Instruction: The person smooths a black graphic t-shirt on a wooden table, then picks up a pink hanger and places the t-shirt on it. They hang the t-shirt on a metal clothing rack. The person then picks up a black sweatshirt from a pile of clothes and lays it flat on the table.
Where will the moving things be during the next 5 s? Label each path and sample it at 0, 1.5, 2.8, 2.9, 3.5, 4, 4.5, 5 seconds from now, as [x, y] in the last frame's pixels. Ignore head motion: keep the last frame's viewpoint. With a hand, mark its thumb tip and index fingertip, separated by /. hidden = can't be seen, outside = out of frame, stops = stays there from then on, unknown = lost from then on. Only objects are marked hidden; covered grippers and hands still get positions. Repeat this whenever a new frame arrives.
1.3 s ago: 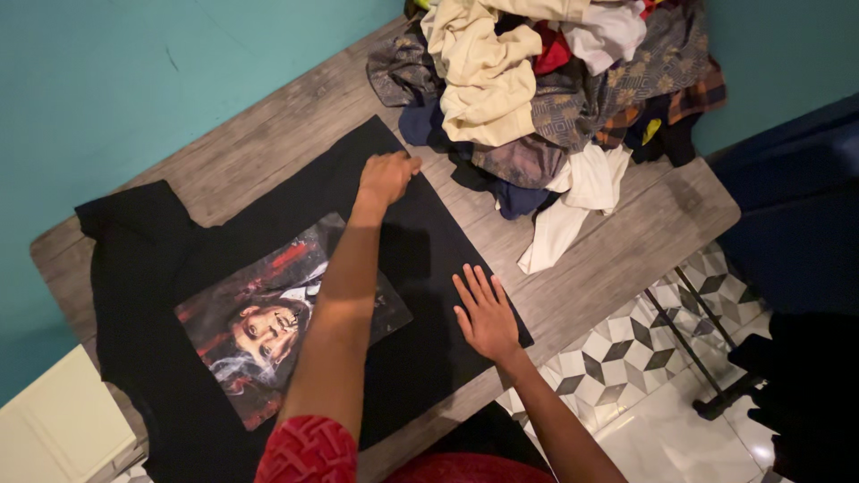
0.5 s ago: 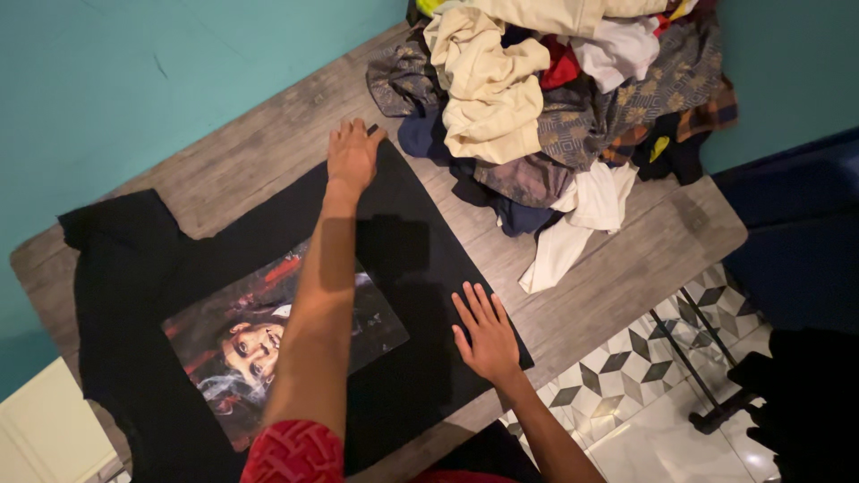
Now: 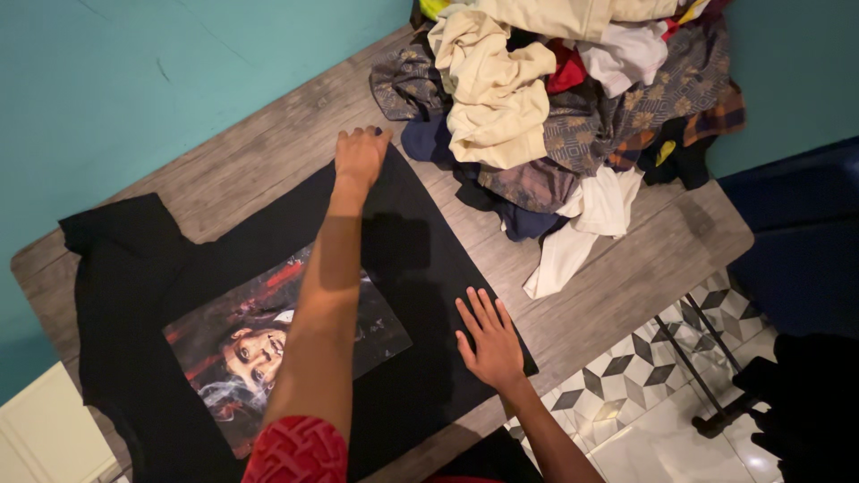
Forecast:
left hand: [375, 146]/[386, 137] [406, 229]/[382, 204] [339, 244]/[318, 218] [338, 248]/[316, 221] [381, 363]/[348, 343] [444, 368]/[415, 341] [472, 437]/[458, 397] [414, 478]/[411, 451]

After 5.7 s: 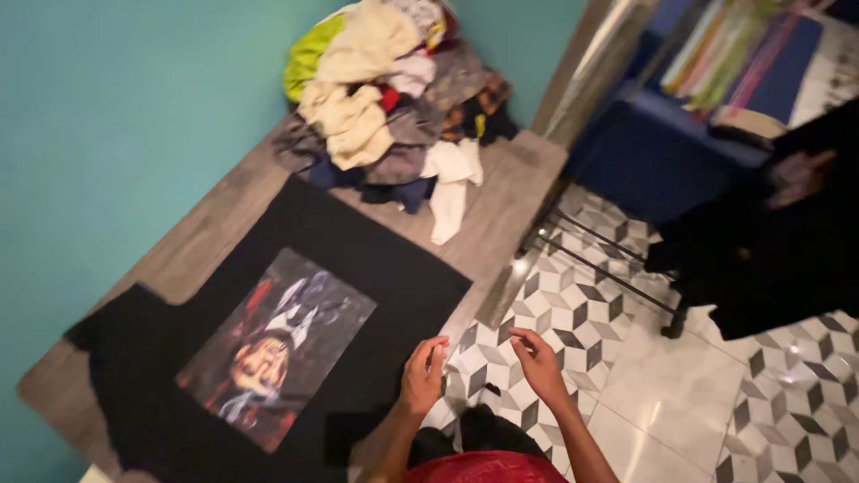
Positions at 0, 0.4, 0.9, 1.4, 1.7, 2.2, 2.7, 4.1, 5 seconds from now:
pink plastic hanger: hidden [763, 15] [763, 15] [763, 15] [763, 15] [763, 15] [752, 7] outside [816, 83]
left hand: [440, 345]/[446, 337] [562, 300]/[567, 296] [643, 269]/[649, 269] [706, 160]/[712, 158] [738, 77]/[745, 74] [750, 45]/[756, 42] [745, 61]/[750, 57] [749, 68]/[754, 69] outside
right hand: [513, 341]/[510, 331] [631, 323]/[619, 317] [711, 311]/[695, 306] [729, 203]/[715, 199] [761, 109]/[749, 106] [780, 22]/[790, 12] [768, 19]/outside outside outside

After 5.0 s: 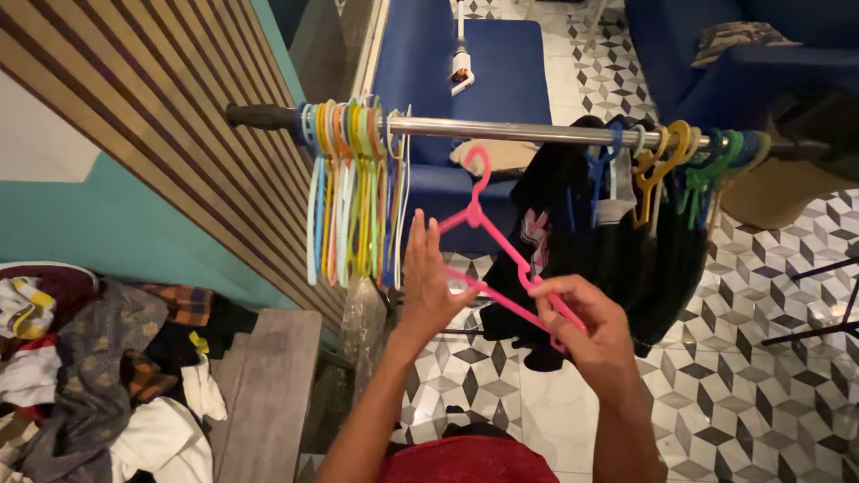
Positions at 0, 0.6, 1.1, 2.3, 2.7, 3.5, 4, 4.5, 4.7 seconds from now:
pink plastic hanger: [494, 258] [515, 301] [471, 344] outside outside outside outside outside outside
left hand: [483, 283]/[432, 219] [492, 346]/[453, 296] [480, 420]/[404, 377] outside outside outside outside outside outside
right hand: [547, 315]/[537, 297] [654, 307]/[605, 267] [487, 379]/[459, 330] outside outside outside outside outside outside

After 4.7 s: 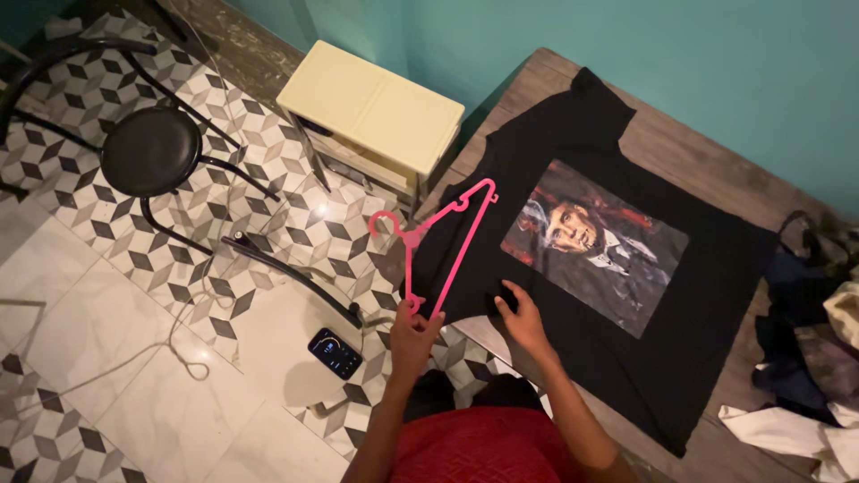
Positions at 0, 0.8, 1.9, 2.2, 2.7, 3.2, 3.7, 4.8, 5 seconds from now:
black graphic t-shirt: [591, 252] [591, 252] [586, 280] [582, 274] [582, 270] [584, 264] stops
pink plastic hanger: [438, 246] [435, 193] [438, 183] [436, 176] [445, 171] [465, 145] [471, 144] [481, 130] [480, 129]
left hand: [440, 317]/[423, 303] [436, 250]/[419, 241] [433, 239]/[416, 228] [428, 230]/[410, 217] [434, 224]/[415, 209] [454, 194]/[439, 177] [460, 196]/[447, 182] [480, 181]/[464, 164] [482, 180]/[464, 165]
right hand: [497, 298]/[506, 281] [502, 207]/[507, 210] [483, 165]/[497, 167] [487, 161]/[497, 164] [493, 155]/[499, 159] [496, 152]/[501, 156] stops

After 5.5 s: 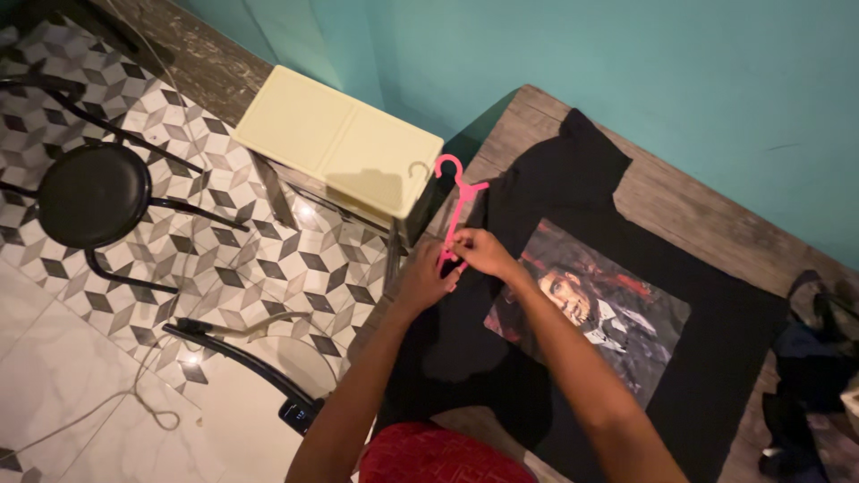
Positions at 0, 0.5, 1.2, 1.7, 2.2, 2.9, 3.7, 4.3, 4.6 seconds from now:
pink plastic hanger: [467, 201] [462, 197] [471, 190] [474, 194] [454, 210] [444, 219] [440, 217] [431, 210] [430, 206]
left hand: [456, 269]/[447, 248] [431, 263]/[430, 248] [419, 283]/[416, 275] [417, 273]/[415, 268] [426, 261]/[422, 253] [425, 267]/[412, 265] [425, 266]/[420, 268] [421, 266]/[416, 264] [418, 263]/[412, 259]
right hand: [447, 244]/[446, 246] [444, 260]/[442, 226] [442, 259]/[445, 217] [452, 258]/[449, 235] [443, 256]/[438, 252] [439, 214]/[447, 199] [430, 218]/[436, 212] [419, 207]/[427, 204] [419, 202]/[427, 202]

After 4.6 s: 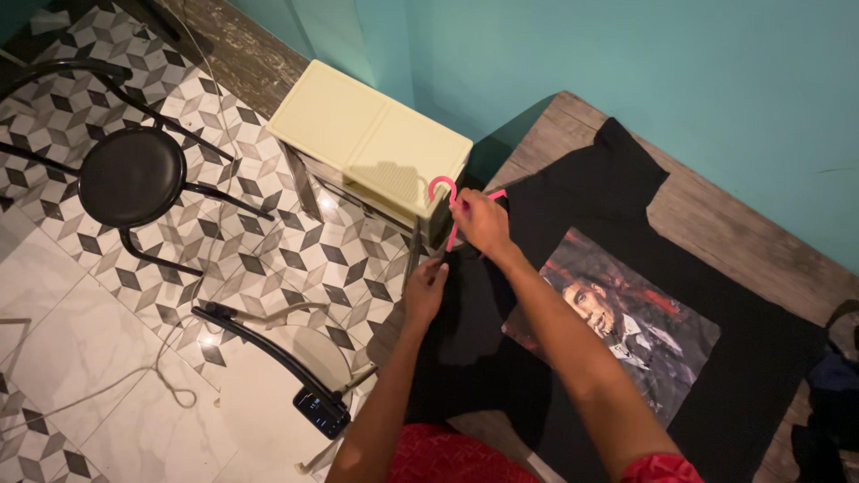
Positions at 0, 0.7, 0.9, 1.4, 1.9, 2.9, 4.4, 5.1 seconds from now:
black graphic t-shirt: [608, 329] [618, 358] [615, 385] [618, 435] [621, 464] outside outside hidden
pink plastic hanger: [463, 212] [509, 216] [553, 231] [644, 263] [745, 356] outside hidden hidden
left hand: [445, 268]/[439, 263] [478, 262]/[473, 254] [504, 288]/[501, 277] [552, 306]/[548, 286] [651, 333]/[661, 316] outside outside unknown
right hand: [452, 207]/[461, 208] [511, 188]/[513, 188] [594, 177]/[592, 180] [736, 276]/[732, 246] [803, 451]/[803, 417] outside unknown

